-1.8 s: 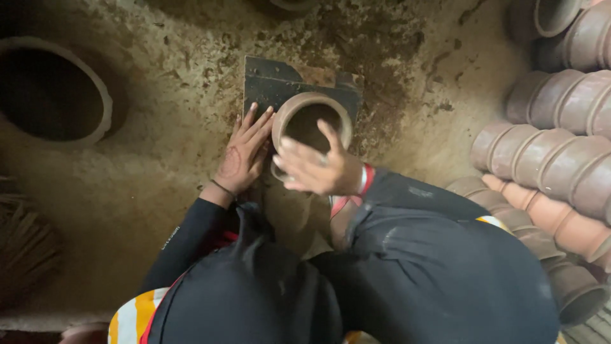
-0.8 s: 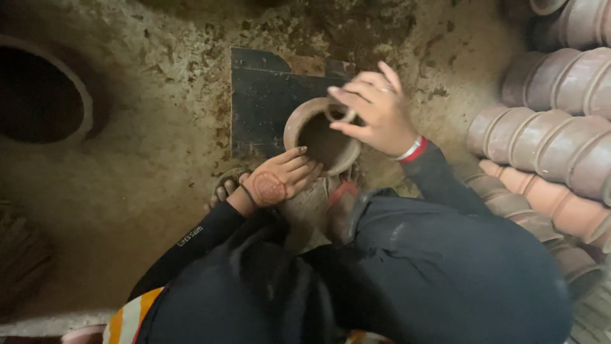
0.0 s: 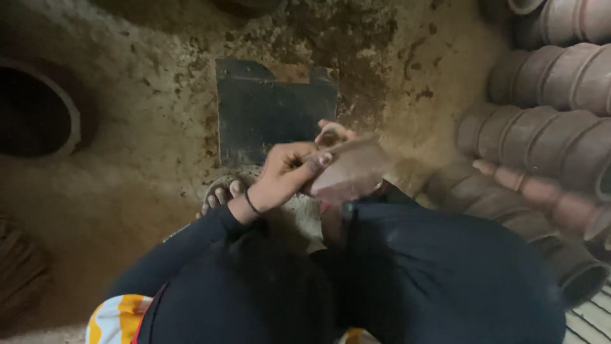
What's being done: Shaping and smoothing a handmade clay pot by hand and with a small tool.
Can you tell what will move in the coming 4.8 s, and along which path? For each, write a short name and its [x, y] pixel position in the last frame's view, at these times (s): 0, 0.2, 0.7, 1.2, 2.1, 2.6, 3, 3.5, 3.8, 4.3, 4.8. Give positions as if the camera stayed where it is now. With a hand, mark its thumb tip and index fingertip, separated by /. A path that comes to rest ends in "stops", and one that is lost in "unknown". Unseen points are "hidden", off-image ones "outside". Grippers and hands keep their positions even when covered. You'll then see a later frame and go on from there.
small brown clay pot: [346, 169] [345, 162] [272, 153] [270, 153] [274, 154] [299, 168] [324, 165] [354, 172] [347, 194] [318, 182] [356, 174]
small ring-shaped scraping tool: [329, 140] [338, 121] [328, 163] [329, 163] [337, 165] [336, 161] [351, 143] [344, 101] [347, 118] [312, 159] [351, 94]
left hand: [325, 158]/[317, 171] [322, 160]/[316, 174] [302, 153]/[311, 162] [306, 157]/[315, 163] [270, 142]/[286, 157] [258, 138]/[282, 142] [258, 146]/[273, 163] [295, 167]/[288, 179] [275, 169]/[278, 177] [288, 167]/[306, 163] [313, 184]/[293, 191]
right hand: [373, 126]/[355, 112] [376, 116]/[354, 100] [309, 185]/[324, 132] [306, 189]/[325, 132] [323, 185]/[331, 138] [316, 177]/[325, 136] [326, 158]/[331, 129] [358, 113]/[341, 81] [362, 117]/[353, 94] [315, 147]/[302, 137] [347, 94]/[347, 93]

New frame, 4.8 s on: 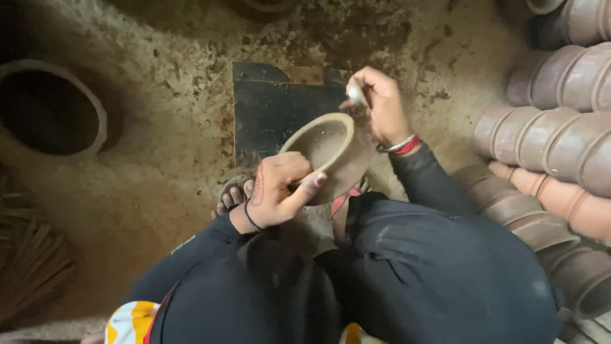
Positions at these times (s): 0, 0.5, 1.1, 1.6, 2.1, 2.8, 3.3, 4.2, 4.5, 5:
small brown clay pot: [327, 158] [330, 145] [310, 137] [306, 138] [312, 144] [294, 134] [293, 138] [301, 151] [306, 155] [308, 162]
small ring-shaped scraping tool: [357, 94] [364, 96] [322, 166] [319, 162] [323, 164] [330, 169] [327, 149] [374, 154] [364, 159] [355, 171]
left hand: [318, 181]/[298, 188] [326, 174]/[314, 177] [288, 156]/[318, 137] [283, 146]/[308, 147] [281, 147]/[282, 133] [240, 128]/[258, 134] [238, 131]/[263, 126] [257, 139]/[269, 126] [255, 134]/[275, 126] [263, 134]/[282, 127]
right hand: [354, 94]/[353, 93] [373, 102]/[343, 77] [312, 189]/[309, 143] [312, 188]/[309, 138] [330, 196]/[313, 147] [323, 188]/[329, 149] [323, 180]/[325, 124] [371, 181]/[367, 125] [351, 179]/[349, 133] [342, 192]/[335, 149]

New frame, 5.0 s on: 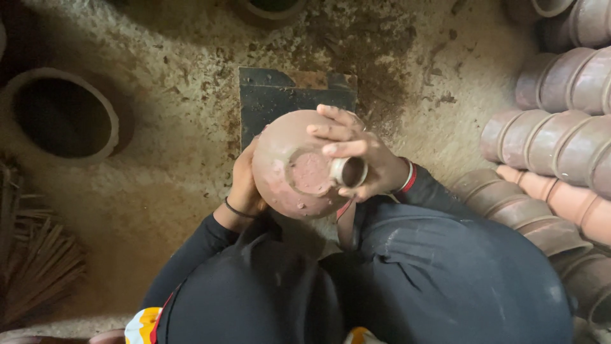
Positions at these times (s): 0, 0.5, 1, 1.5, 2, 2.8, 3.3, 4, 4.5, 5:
small brown clay pot: [305, 163] [304, 154] [293, 138] [265, 128] [256, 126] [276, 119] [281, 116] [275, 116] [277, 119] [285, 131]
small ring-shaped scraping tool: [349, 172] [319, 184] [349, 129] [335, 163] [341, 162] [299, 163] [307, 161] [306, 182] [301, 177] [308, 141]
left hand: [261, 137]/[281, 130] [261, 135]/[283, 130] [244, 132]/[267, 120] [218, 128]/[235, 110] [212, 130]/[231, 111] [224, 123]/[240, 105] [223, 112]/[250, 95] [217, 113]/[245, 103] [219, 111]/[251, 102] [230, 115]/[269, 119]
right hand: [338, 193]/[329, 151] [318, 205]/[305, 163] [361, 143]/[351, 108] [327, 188]/[336, 141] [325, 188]/[335, 142] [284, 197]/[303, 145] [291, 184]/[311, 136] [296, 201]/[310, 157] [292, 196]/[304, 156] [303, 172]/[303, 119]

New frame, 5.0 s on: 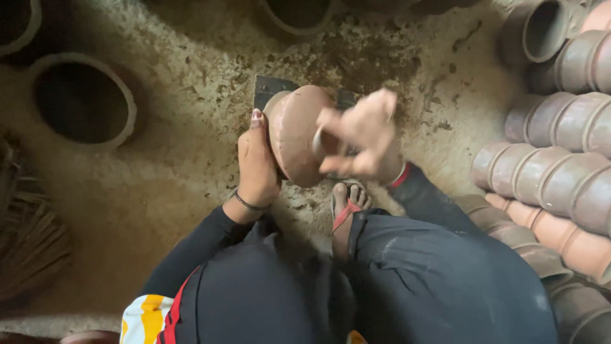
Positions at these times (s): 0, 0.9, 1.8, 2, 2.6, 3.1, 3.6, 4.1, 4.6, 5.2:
small brown clay pot: [303, 135] [312, 141] [282, 143] [295, 153] [309, 155] [338, 170] [330, 161] [331, 167] [350, 176] [342, 165]
small ring-shaped scraping tool: [328, 143] [340, 131] [358, 165] [341, 153] [368, 132] [362, 122] [356, 188] [356, 164] [346, 130] [367, 137]
left hand: [254, 115]/[289, 122] [270, 117]/[293, 143] [241, 127]/[275, 118] [244, 128]/[282, 122] [252, 141]/[275, 142] [333, 183]/[326, 178] [318, 156]/[313, 172] [317, 163]/[314, 175] [328, 194]/[313, 200] [342, 179]/[333, 189]
right hand: [320, 172]/[326, 123] [332, 165]/[334, 110] [343, 198]/[356, 144] [328, 182]/[339, 117] [375, 149]/[358, 125] [371, 128]/[349, 108] [346, 206]/[347, 162] [344, 179]/[352, 140] [370, 128]/[335, 126] [367, 155]/[369, 109]

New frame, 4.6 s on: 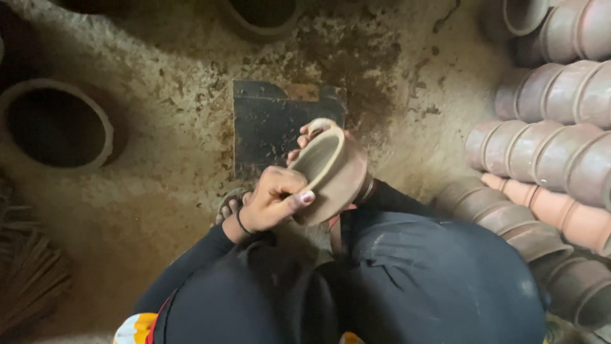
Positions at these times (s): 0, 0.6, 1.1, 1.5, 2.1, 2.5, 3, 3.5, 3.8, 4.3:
small brown clay pot: [329, 175] [320, 164] [314, 165] [309, 165] [317, 170] [325, 172] [304, 167] [307, 174] [307, 179] [312, 182]
small ring-shaped scraping tool: [322, 128] [342, 134] [344, 183] [325, 184] [360, 178] [332, 125] [327, 182] [314, 187] [337, 188] [358, 149]
left hand: [308, 196]/[295, 203] [322, 179]/[315, 189] [289, 162]/[317, 166] [287, 162]/[315, 170] [302, 169]/[307, 181] [330, 194]/[330, 201] [296, 158]/[303, 173] [294, 158]/[303, 157] [286, 152]/[305, 153] [284, 164]/[292, 155]
right hand: [345, 123]/[310, 125] [342, 153]/[342, 104] [332, 192]/[329, 158] [328, 203]/[313, 168] [340, 160]/[342, 154] [344, 131]/[319, 124] [330, 201]/[312, 163] [323, 210]/[301, 175] [343, 211]/[316, 181] [371, 165]/[341, 136]

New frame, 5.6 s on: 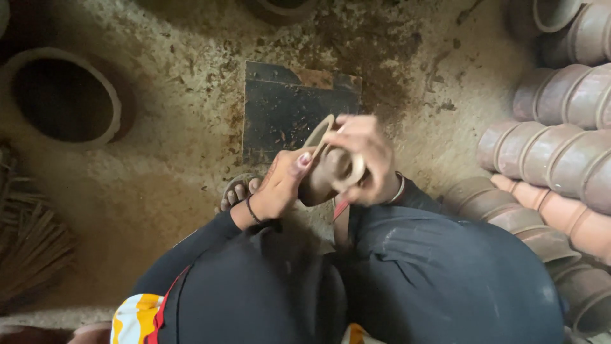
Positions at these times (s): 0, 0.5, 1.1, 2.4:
small brown clay pot: [323, 161] [322, 159] [336, 168] [339, 165]
small ring-shaped scraping tool: [343, 165] [330, 169] [366, 108] [350, 114]
left hand: [307, 157]/[318, 166] [299, 158]/[329, 153] [322, 181]/[321, 190] [315, 182]/[322, 172]
right hand: [341, 178]/[334, 128] [318, 196]/[320, 143] [373, 122]/[352, 99] [362, 120]/[337, 98]

